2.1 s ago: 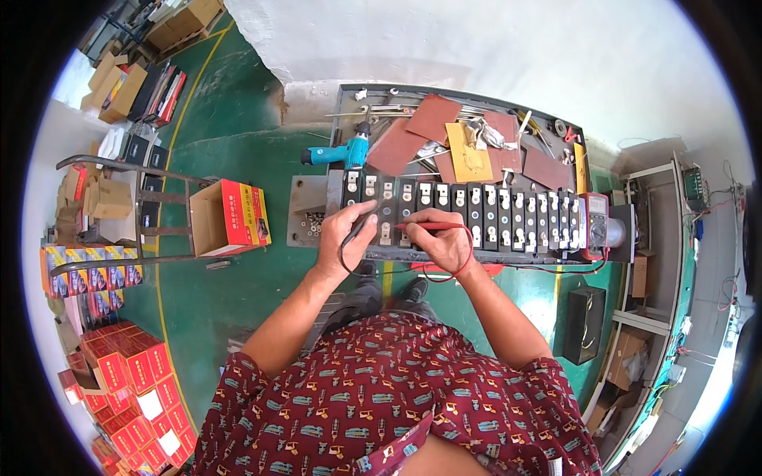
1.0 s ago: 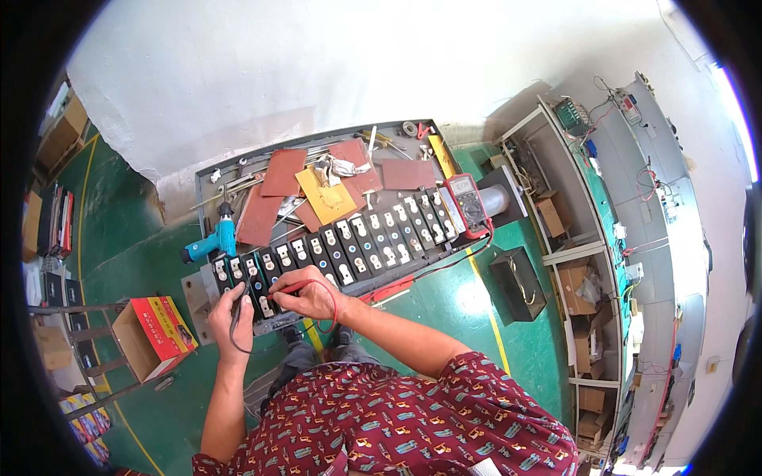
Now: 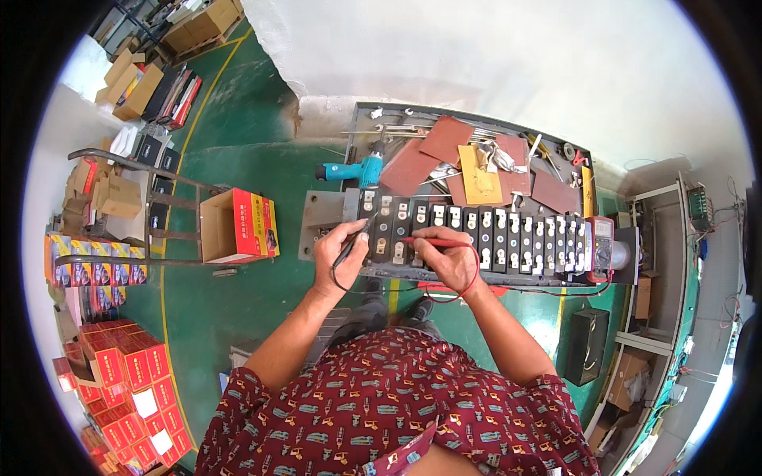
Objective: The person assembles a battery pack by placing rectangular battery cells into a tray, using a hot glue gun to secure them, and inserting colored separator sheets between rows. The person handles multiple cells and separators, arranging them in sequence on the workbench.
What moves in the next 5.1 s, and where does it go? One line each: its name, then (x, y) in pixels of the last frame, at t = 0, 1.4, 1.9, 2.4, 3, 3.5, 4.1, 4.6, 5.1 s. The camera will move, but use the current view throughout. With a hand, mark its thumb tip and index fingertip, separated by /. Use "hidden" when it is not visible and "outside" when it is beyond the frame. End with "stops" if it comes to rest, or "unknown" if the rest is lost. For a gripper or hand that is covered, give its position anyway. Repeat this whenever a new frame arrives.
red multimeter probe: (436, 242) (414, 220) (414, 220) (422, 220) (415, 217) (408, 214) (392, 217) (393, 217) (436, 270)
black multimeter probe: (350, 245) (335, 259) (335, 259) (340, 266) (339, 266) (335, 266) (320, 263) (321, 263) (329, 268)
left hand: (362, 236)/(363, 221) (350, 250)/(355, 245) (350, 251)/(354, 246) (356, 257)/(356, 246) (353, 255)/(352, 244) (351, 254)/(351, 245) (335, 252)/(337, 245) (336, 254)/(338, 246) (346, 256)/(346, 245)
right hand: (417, 243)/(413, 239) (396, 217)/(395, 212) (396, 216)/(396, 212) (403, 218)/(399, 213) (393, 215)/(389, 211) (386, 214)/(384, 205) (375, 216)/(375, 209) (377, 216)/(376, 209) (418, 266)/(416, 259)

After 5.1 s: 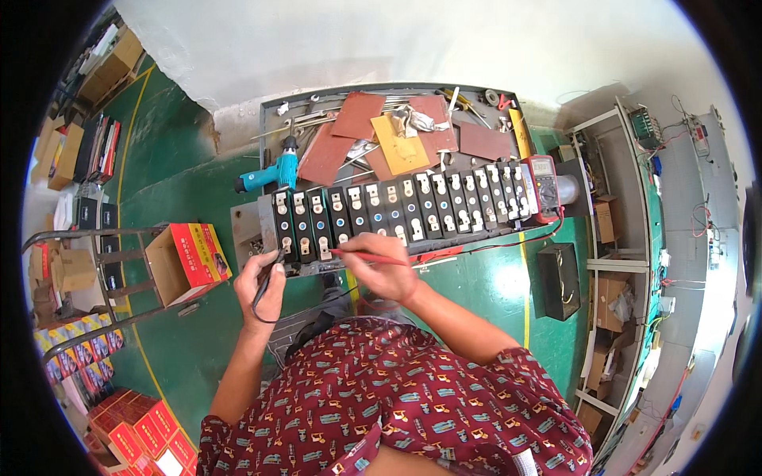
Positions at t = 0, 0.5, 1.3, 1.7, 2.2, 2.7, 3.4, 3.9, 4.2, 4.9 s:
red multimeter probe: (367, 256) (431, 218) (409, 213) (406, 216) (406, 216) (406, 216) (450, 278) (426, 287) (418, 285) hidden
black multimeter probe: (265, 282) (360, 249) (345, 261) (335, 260) (335, 261) (334, 265) (380, 289) (405, 281) (404, 290) hidden
left hand: (277, 266)/(274, 254) (377, 242)/(374, 225) (364, 251)/(364, 239) (354, 249)/(354, 240) (354, 250)/(354, 242) (355, 252)/(354, 242) (396, 281)/(398, 269) (395, 288)/(411, 276) (395, 293)/(404, 279) (359, 193)/(376, 175)
right hand: (347, 257)/(343, 250) (414, 215)/(411, 204) (393, 212)/(385, 203) (388, 213)/(384, 203) (386, 214)/(383, 204) (387, 214)/(383, 205) (433, 269)/(435, 256) (418, 286)/(415, 271) (420, 286)/(414, 273) (365, 257)/(366, 232)

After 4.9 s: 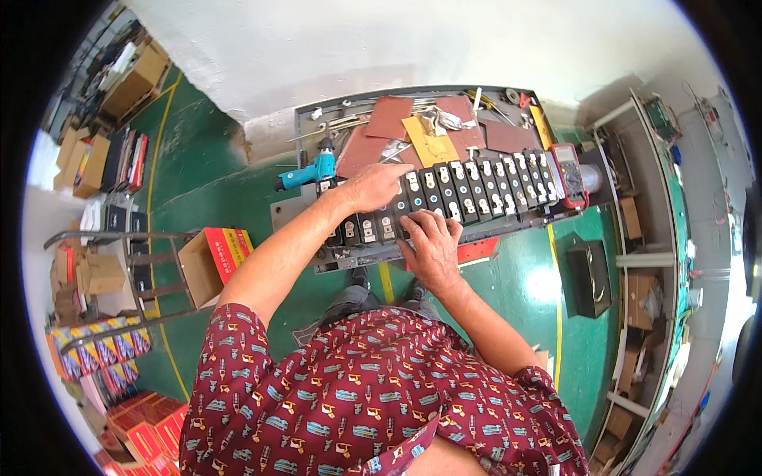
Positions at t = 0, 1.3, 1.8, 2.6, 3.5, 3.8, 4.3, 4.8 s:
pair of green battery cells: (410, 202) (421, 241) (425, 247) (424, 258) (444, 316) stops
left hand: (396, 184)/(410, 168) (329, 207)/(346, 188) (329, 218)/(349, 196) (358, 223)/(392, 206) (358, 221)/(398, 203) (357, 221)/(399, 203) (355, 220)/(397, 202) (326, 224)/(351, 212)
right hand: (404, 244)/(405, 218) (405, 263)/(461, 225) (409, 267)/(453, 240) (411, 280)/(447, 261) (439, 335)/(466, 328) stops

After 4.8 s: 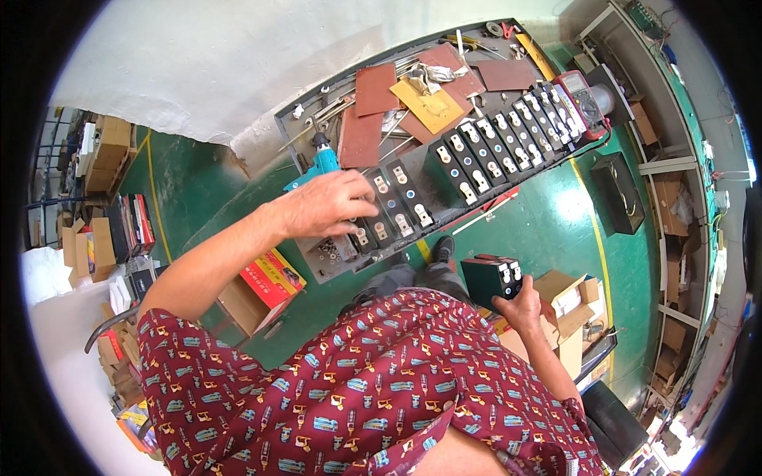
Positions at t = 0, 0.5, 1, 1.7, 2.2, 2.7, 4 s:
green battery cell with black top: (377, 225) (377, 225) (370, 210) (362, 204) (362, 196) (355, 193) (409, 168)
left hand: (351, 231)/(372, 212) (367, 233)/(377, 219) (356, 203)/(360, 189) (346, 188)/(357, 180) (336, 174)/(357, 164) (340, 174)/(353, 173) (383, 153)/(425, 143)

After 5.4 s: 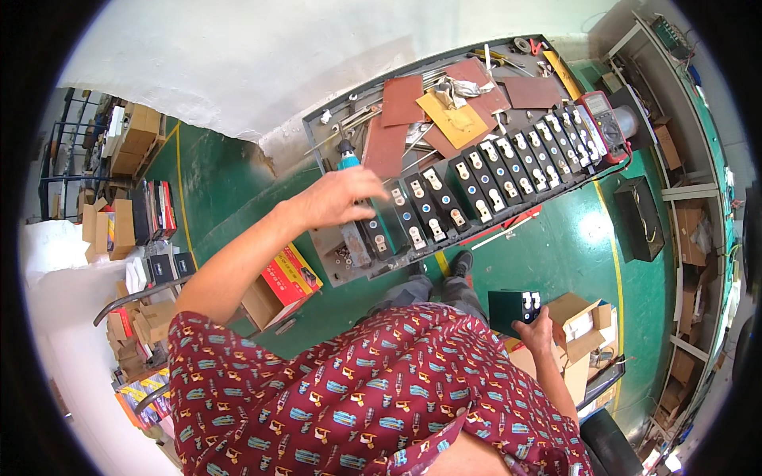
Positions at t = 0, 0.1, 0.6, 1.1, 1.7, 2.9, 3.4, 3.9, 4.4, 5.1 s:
green battery cell with black top: (374, 226) (372, 225) (384, 221) (387, 220) (386, 221) (375, 221) (382, 240) (377, 229) (374, 232) (439, 193)
left hand: (368, 216)/(385, 195) (359, 223)/(376, 205) (368, 213)/(381, 205) (370, 209)/(380, 203) (365, 218)/(373, 204) (368, 225)/(358, 177) (374, 234)/(388, 210) (363, 233)/(380, 220) (366, 224)/(371, 222) (368, 192)/(415, 183)

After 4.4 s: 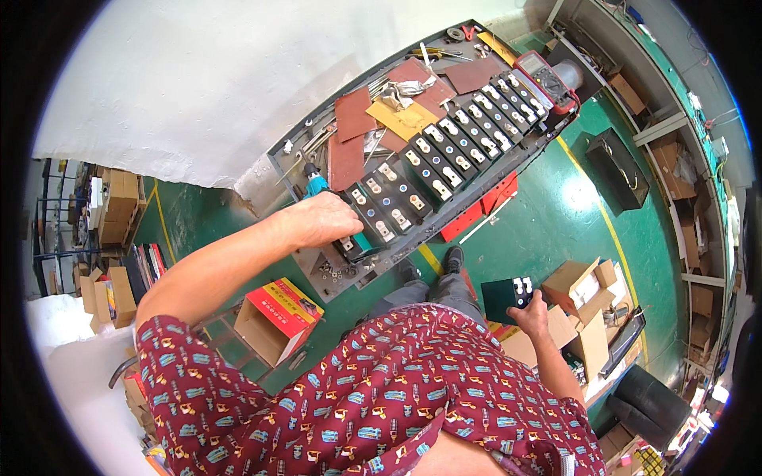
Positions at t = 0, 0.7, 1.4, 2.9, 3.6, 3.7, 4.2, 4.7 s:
pair of green battery cells: (508, 296) (509, 292) (510, 295) (513, 289) (516, 287) (518, 286) (517, 282) (518, 274)
green battery cell with black top: (346, 238) (379, 175) (393, 206) (403, 208) stops
dark green separator sheet: hidden hidden hidden (412, 208) (412, 208) (412, 208) (378, 176) (365, 238)
left hand: (338, 233)/(342, 230) (319, 192)/(357, 173) (337, 213)/(375, 202) (384, 206)/(402, 197) (383, 205)/(388, 179) (376, 183)/(372, 169) (358, 148)/(345, 153) (303, 239)/(303, 229)
right hand: (510, 311)/(529, 301) (508, 307)/(529, 297) (510, 308)/(529, 299) (514, 304)/(533, 295) (517, 299)/(536, 290) (518, 298)/(538, 289) (519, 296)/(539, 281) (522, 287)/(540, 271)

